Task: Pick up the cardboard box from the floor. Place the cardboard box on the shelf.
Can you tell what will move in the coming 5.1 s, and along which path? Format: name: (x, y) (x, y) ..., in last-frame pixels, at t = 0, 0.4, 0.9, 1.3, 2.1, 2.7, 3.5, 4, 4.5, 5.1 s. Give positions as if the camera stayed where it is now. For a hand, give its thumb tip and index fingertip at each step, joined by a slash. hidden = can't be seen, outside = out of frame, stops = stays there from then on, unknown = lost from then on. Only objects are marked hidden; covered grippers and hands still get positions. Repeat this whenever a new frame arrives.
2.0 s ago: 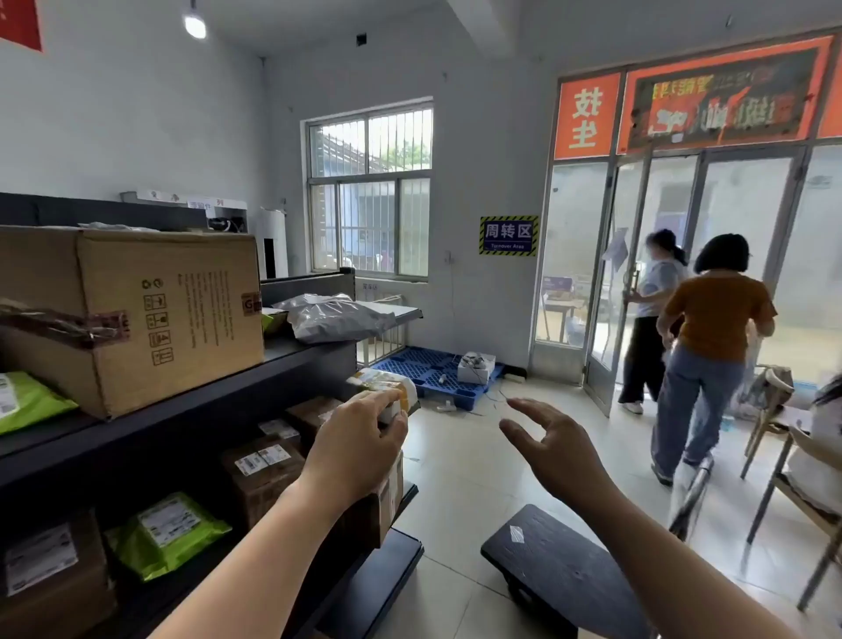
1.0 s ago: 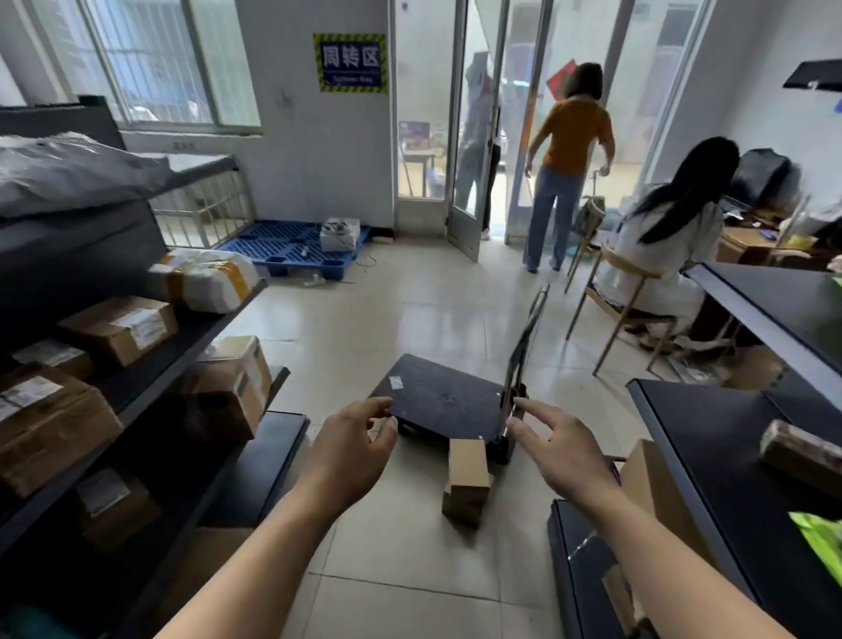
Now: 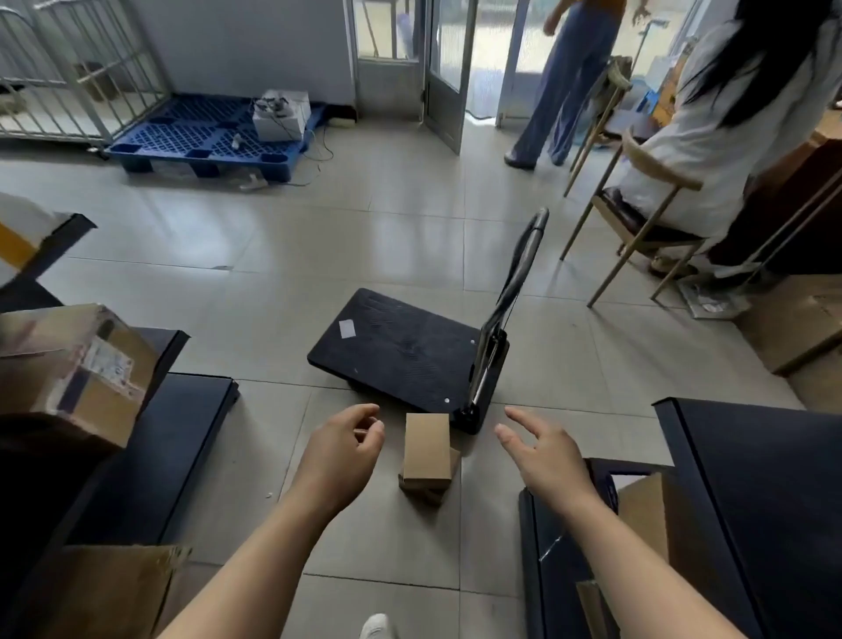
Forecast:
left hand: (378, 417)/(378, 399) (381, 396)/(380, 386) (399, 417)/(394, 408) (412, 434)/(400, 423) (418, 441)/(411, 421) (412, 413)/(407, 389) (403, 315)/(394, 284) (396, 266)/(380, 231) (346, 262)/(326, 221) (207, 279)/(132, 213)
right hand: (499, 425)/(504, 404) (477, 405)/(486, 395) (458, 423)/(465, 415) (446, 435)/(457, 425) (437, 442)/(446, 422) (436, 413)/(438, 392) (441, 311)/(442, 284) (444, 259)/(442, 229) (407, 254)/(400, 219) (281, 272)/(264, 204)

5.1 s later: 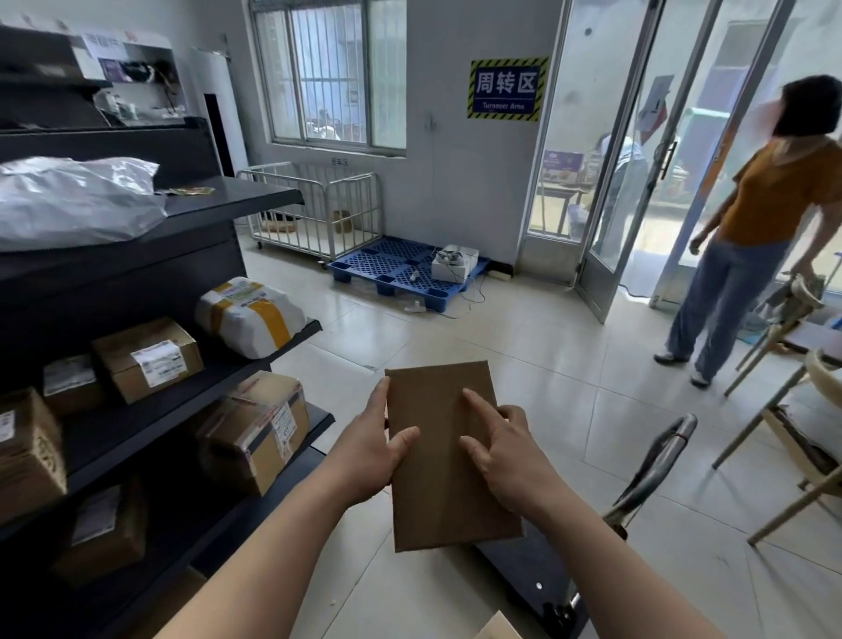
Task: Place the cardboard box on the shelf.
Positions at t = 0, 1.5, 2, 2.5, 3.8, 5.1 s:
brown cardboard box with white shipping label: (449, 455) (241, 494) (240, 489) (288, 466) (332, 423) (307, 441)
left hand: (417, 423)/(389, 369) (217, 467)/(187, 402) (218, 493)/(177, 404) (281, 496)/(237, 419) (339, 440)/(289, 392) (339, 469)/(269, 394)
right hand: (461, 432)/(463, 383) (253, 461)/(286, 440) (249, 494)/(274, 421) (309, 495)/(313, 405) (347, 421)/(356, 378) (338, 437)/(346, 380)

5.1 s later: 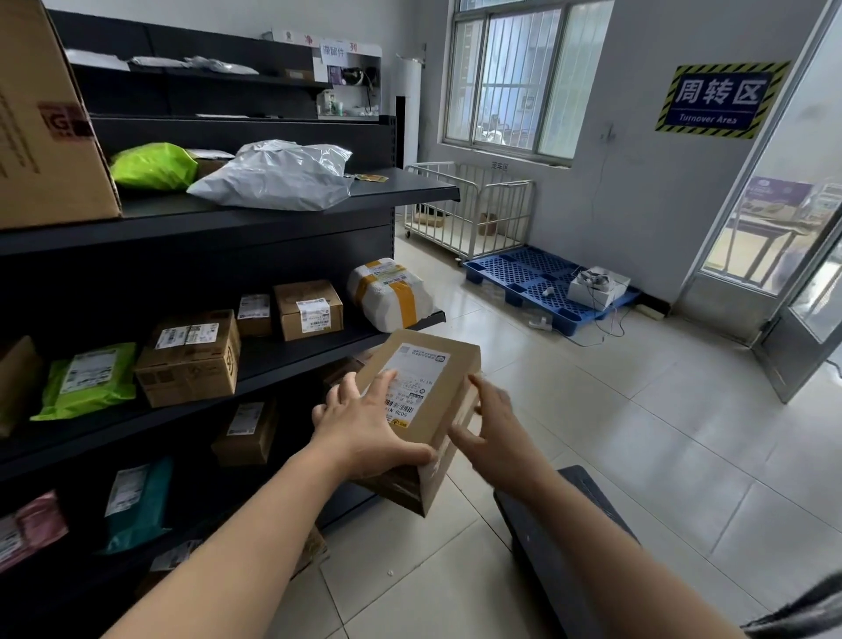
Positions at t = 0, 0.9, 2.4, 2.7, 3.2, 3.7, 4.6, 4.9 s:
brown cardboard box with white shipping label: (414, 415) (441, 445) (443, 399) (445, 401) (449, 409) (432, 409) (116, 466) outside
left hand: (436, 450)/(393, 364) (403, 507)/(440, 367) (395, 385)/(408, 340) (420, 404)/(407, 346) (426, 421)/(399, 355) (406, 423)/(381, 359) (50, 482)/outside outside
right hand: (442, 421)/(462, 372) (469, 494)/(436, 357) (477, 380)/(465, 348) (482, 389)/(475, 349) (484, 407)/(483, 362) (465, 410)/(462, 366) (160, 429)/(156, 382) outside

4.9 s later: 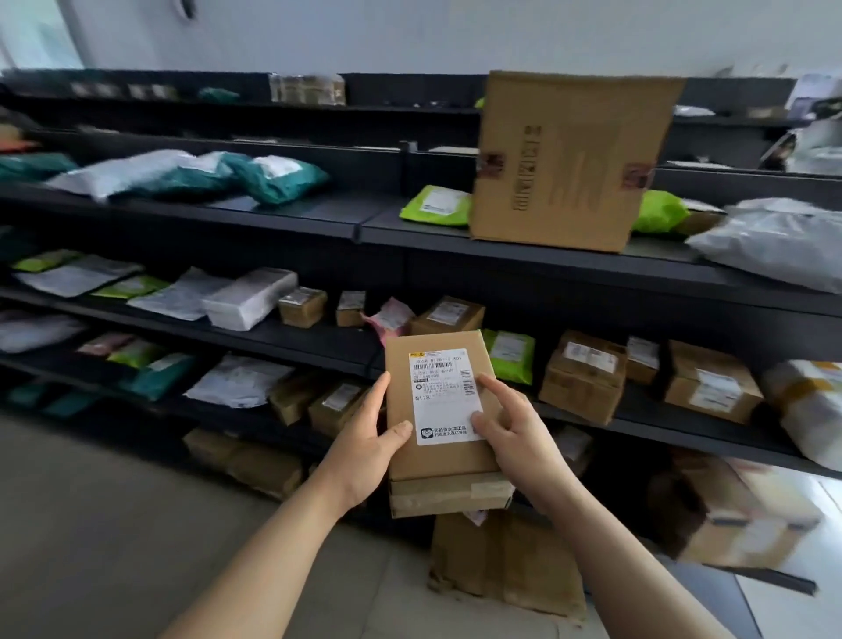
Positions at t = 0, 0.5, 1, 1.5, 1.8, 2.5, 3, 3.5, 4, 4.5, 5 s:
brown cardboard box with white shipping label: (443, 420) (200, 401) (78, 377) (46, 332) outside outside outside outside outside outside outside
left hand: (411, 416)/(391, 364) (161, 405)/(149, 362) (41, 388)/(10, 354) (16, 341)/outside outside outside outside outside outside outside outside
right hand: (474, 407)/(478, 366) (230, 382)/(220, 346) (102, 352)/(97, 328) (63, 314)/(50, 295) (12, 310)/outside outside outside outside outside outside outside

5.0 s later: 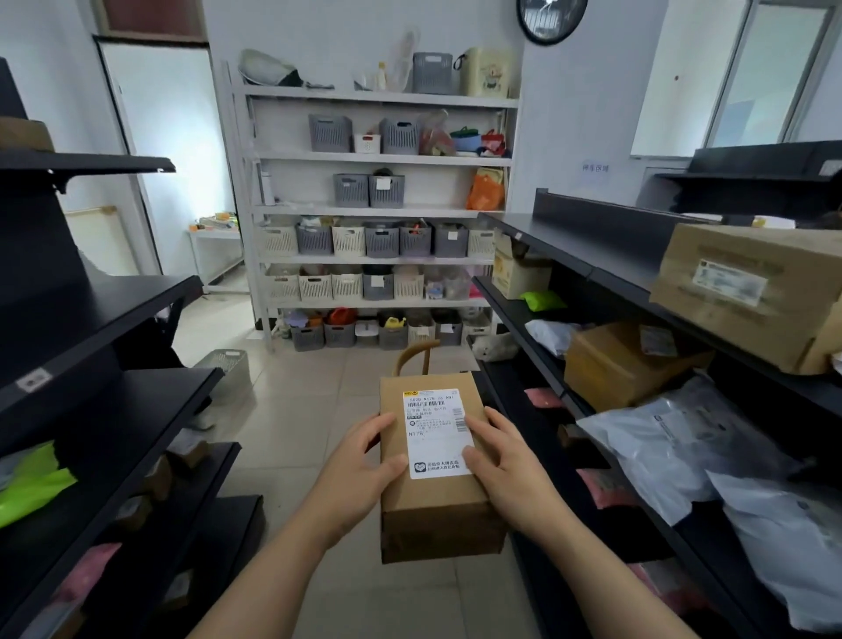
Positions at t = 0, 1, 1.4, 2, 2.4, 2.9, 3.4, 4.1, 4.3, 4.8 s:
brown cardboard box with white shipping label: (438, 465) (413, 305) (394, 292) (394, 268) (386, 258) (375, 242) (395, 235) (440, 235) (446, 235) (450, 226)
left hand: (405, 449)/(392, 403) (395, 293)/(392, 275) (380, 282)/(381, 268) (381, 262)/(379, 249) (375, 256)/(375, 244) (366, 242)/(370, 230) (388, 239)/(393, 226) (440, 238)/(449, 229) (447, 238)/(458, 230) (457, 230)/(469, 223)
right hand: (467, 441)/(468, 403) (427, 293)/(431, 281) (405, 281)/(411, 272) (404, 259)/(405, 250) (395, 252)/(396, 243) (383, 243)/(385, 231) (403, 239)/(406, 228) (448, 237)/(455, 229) (454, 236)/(463, 230) (458, 228)/(466, 222)

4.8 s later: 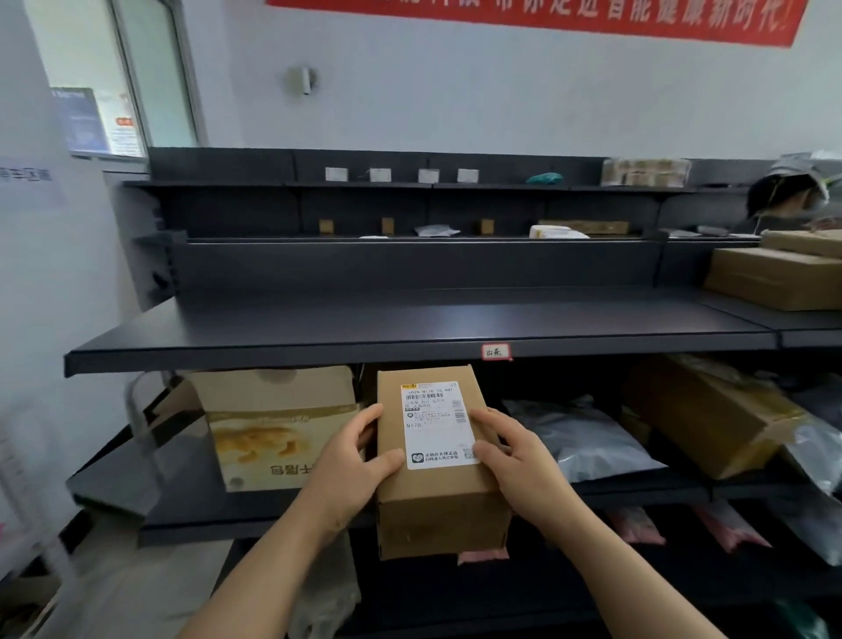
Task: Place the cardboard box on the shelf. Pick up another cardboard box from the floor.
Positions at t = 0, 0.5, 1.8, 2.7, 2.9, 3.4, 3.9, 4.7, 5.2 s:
brown cardboard box with white shipping label: (439, 460) (464, 318) (478, 280) (472, 276) (472, 276) (472, 276) (472, 276) hidden hidden
left hand: (402, 452)/(384, 399) (429, 309)/(409, 276) (455, 261)/(450, 253) (434, 243)/(440, 246) (448, 233)/(448, 225) (522, 243)/(530, 229) (763, 350)/(784, 327) unknown
right hand: (476, 441)/(461, 403) (494, 297)/(487, 273) (500, 261)/(493, 254) (510, 251)/(517, 243) (524, 246)/(532, 237) (594, 255)/(609, 235) outside unknown

